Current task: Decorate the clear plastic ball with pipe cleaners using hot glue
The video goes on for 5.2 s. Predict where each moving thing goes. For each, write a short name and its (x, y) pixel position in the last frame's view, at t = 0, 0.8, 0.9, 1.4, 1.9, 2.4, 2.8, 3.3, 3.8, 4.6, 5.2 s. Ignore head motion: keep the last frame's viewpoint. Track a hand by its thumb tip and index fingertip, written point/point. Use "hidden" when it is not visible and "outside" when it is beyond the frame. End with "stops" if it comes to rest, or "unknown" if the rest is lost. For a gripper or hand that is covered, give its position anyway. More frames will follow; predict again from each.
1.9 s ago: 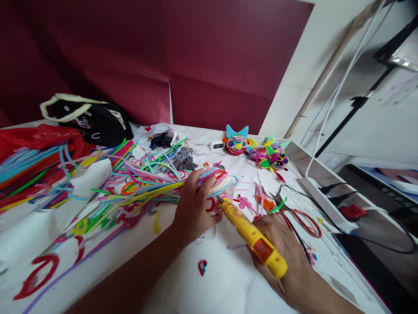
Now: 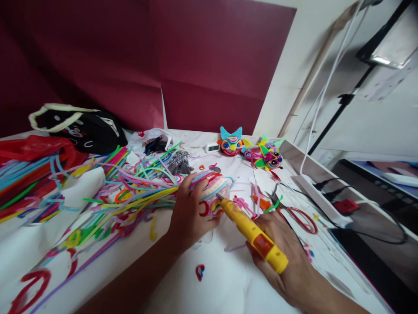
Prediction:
clear plastic ball with colorful decorations: (212, 193) (211, 194) (211, 193) (211, 194) (211, 194) (205, 188) (203, 186) (205, 189) (208, 193) stops
yellow hot glue gun: (254, 235) (255, 233) (255, 231) (257, 226) (257, 224) (258, 204) (253, 208) (248, 212) stops
lavender pipe cleaner: (236, 248) (236, 248) (236, 248) (236, 248) (236, 248) (236, 248) (236, 248) (231, 243) (212, 200) (201, 195) (202, 196)
left hand: (215, 210)/(208, 181) (216, 208)/(209, 181) (215, 208)/(209, 181) (216, 208)/(209, 181) (216, 208)/(207, 179) (213, 202)/(197, 174) (212, 201)/(196, 172) (212, 203)/(199, 174) (215, 206)/(204, 176) stops
right hand: (256, 242)/(251, 241) (257, 241)/(254, 239) (258, 240)/(255, 238) (259, 237)/(259, 237) (260, 235)/(260, 235) (256, 219)/(258, 208) (259, 216)/(255, 202) (238, 243)/(233, 246) (222, 198)/(223, 200) (215, 197)/(217, 201) (214, 198)/(215, 203)

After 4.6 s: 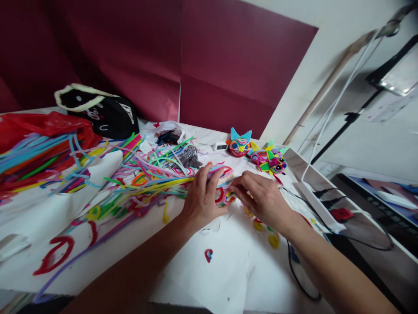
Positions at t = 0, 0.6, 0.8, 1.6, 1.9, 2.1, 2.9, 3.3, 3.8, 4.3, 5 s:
clear plastic ball with colorful decorations: (221, 185) (221, 185) (222, 185) (222, 185) (221, 185) (222, 185) (226, 186) (227, 188) (228, 188) (233, 190) (238, 195)
lavender pipe cleaner: (228, 182) (228, 182) (229, 182) (232, 181) (233, 182) (236, 182) (262, 180) (266, 180) (273, 179) (286, 180) (300, 184)
left hand: (225, 200)/(224, 171) (224, 199)/(223, 171) (223, 200)/(224, 171) (225, 198)/(228, 183) (226, 200)/(227, 187) (226, 200)/(227, 189) (228, 202)/(229, 192) (230, 204)/(229, 193) (230, 206)/(228, 194) (236, 209)/(232, 195) (242, 212)/(235, 195)
right hand: (233, 188)/(233, 192) (232, 188)/(232, 193) (232, 188)/(230, 193) (235, 188)/(233, 190) (235, 189)/(233, 190) (237, 189)/(235, 188) (249, 184)/(254, 187) (249, 182)/(255, 187) (249, 183)/(255, 188) (255, 184)/(261, 189) (264, 188)/(264, 190)

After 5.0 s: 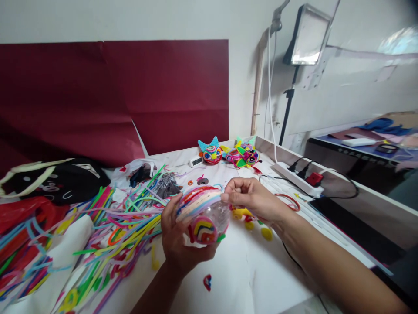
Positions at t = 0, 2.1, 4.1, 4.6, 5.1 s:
left hand: (216, 229)/(197, 219) (204, 233)/(173, 216) unknown
right hand: (218, 202)/(227, 200) (223, 204)/(230, 201) (224, 209)/(230, 201) (222, 207)/(222, 195) (220, 202)/(211, 192)

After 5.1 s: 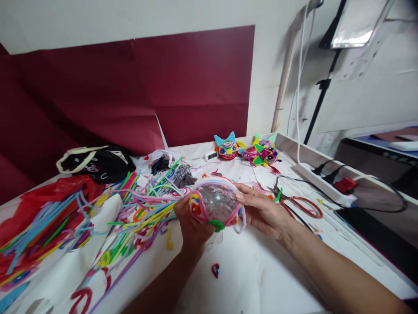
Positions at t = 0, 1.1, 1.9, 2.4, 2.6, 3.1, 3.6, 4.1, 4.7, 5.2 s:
clear plastic ball with colorful decorations: (216, 203) (223, 199) (220, 207) stops
lavender pipe cleaner: (236, 192) (241, 188) (243, 202) (246, 208) stops
left hand: (212, 222)/(189, 196) (203, 203)/(202, 196) (224, 214)/(213, 194) (228, 224)/(214, 188) (232, 230)/(219, 191) (229, 236)/(219, 191) (226, 233)/(219, 190) (227, 231)/(221, 193) (225, 227)/(220, 193) (225, 225)/(220, 193)
right hand: (233, 196)/(225, 185) (237, 192)/(235, 187) (230, 198)/(232, 190) stops

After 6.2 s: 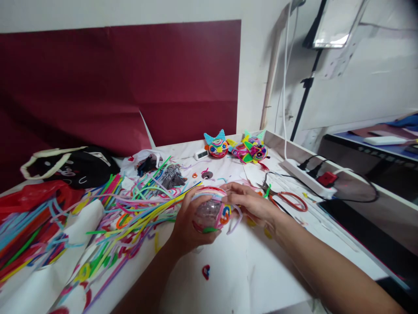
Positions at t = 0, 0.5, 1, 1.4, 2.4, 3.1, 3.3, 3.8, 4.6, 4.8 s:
clear plastic ball with colorful decorations: (210, 210) (211, 212) (210, 210) (212, 211) (214, 214) (209, 212) (207, 208) (206, 208) (198, 200) (199, 201)
lavender pipe cleaner: (235, 207) (236, 207) (236, 206) (237, 207) (236, 214) (230, 204) (224, 197) (228, 190) (226, 176) (222, 174)
left hand: (215, 227)/(210, 199) (216, 228)/(211, 199) (216, 229)/(206, 194) (216, 230)/(209, 196) (217, 234)/(219, 203) (214, 226)/(214, 202) (213, 223)/(209, 199) (212, 221)/(205, 198) (207, 209)/(194, 188) (206, 207)/(193, 187)
right hand: (220, 203)/(221, 191) (220, 203)/(221, 193) (219, 202)/(221, 193) (220, 202)/(222, 194) (221, 205)/(220, 195) (220, 197)/(219, 191) (223, 193)/(220, 190) (230, 189)/(229, 189) (251, 178)/(244, 178) (260, 190)/(253, 191)

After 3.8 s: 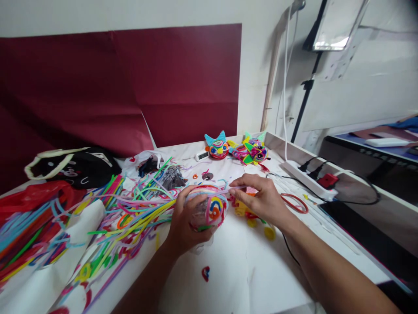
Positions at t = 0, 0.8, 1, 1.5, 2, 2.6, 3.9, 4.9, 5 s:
clear plastic ball with colorful decorations: (206, 208) (198, 201) (199, 202) (200, 201) (198, 201) (195, 199) (189, 199) (194, 204) (195, 203)
yellow hot glue gun: (244, 208) (244, 208) (244, 208) (244, 206) (254, 190) (257, 181) (267, 173) (245, 200) (245, 201)
lavender pipe cleaner: (228, 191) (226, 177) (222, 175) (225, 177) (220, 176) (215, 171) (214, 168) (216, 183) (217, 182)
left hand: (212, 222)/(206, 198) (207, 210)/(195, 189) (206, 208)/(193, 188) (208, 210)/(195, 189) (205, 207)/(192, 188) (201, 205)/(188, 186) (201, 207)/(185, 189) (207, 215)/(195, 196) (208, 216)/(194, 197)
right hand: (230, 190)/(229, 190) (251, 179)/(244, 179) (260, 191)/(253, 192) (258, 211)/(249, 203) (262, 196)/(258, 184) (266, 191)/(271, 193) (265, 188)/(261, 186) (251, 218)/(242, 208) (252, 219)/(243, 213)

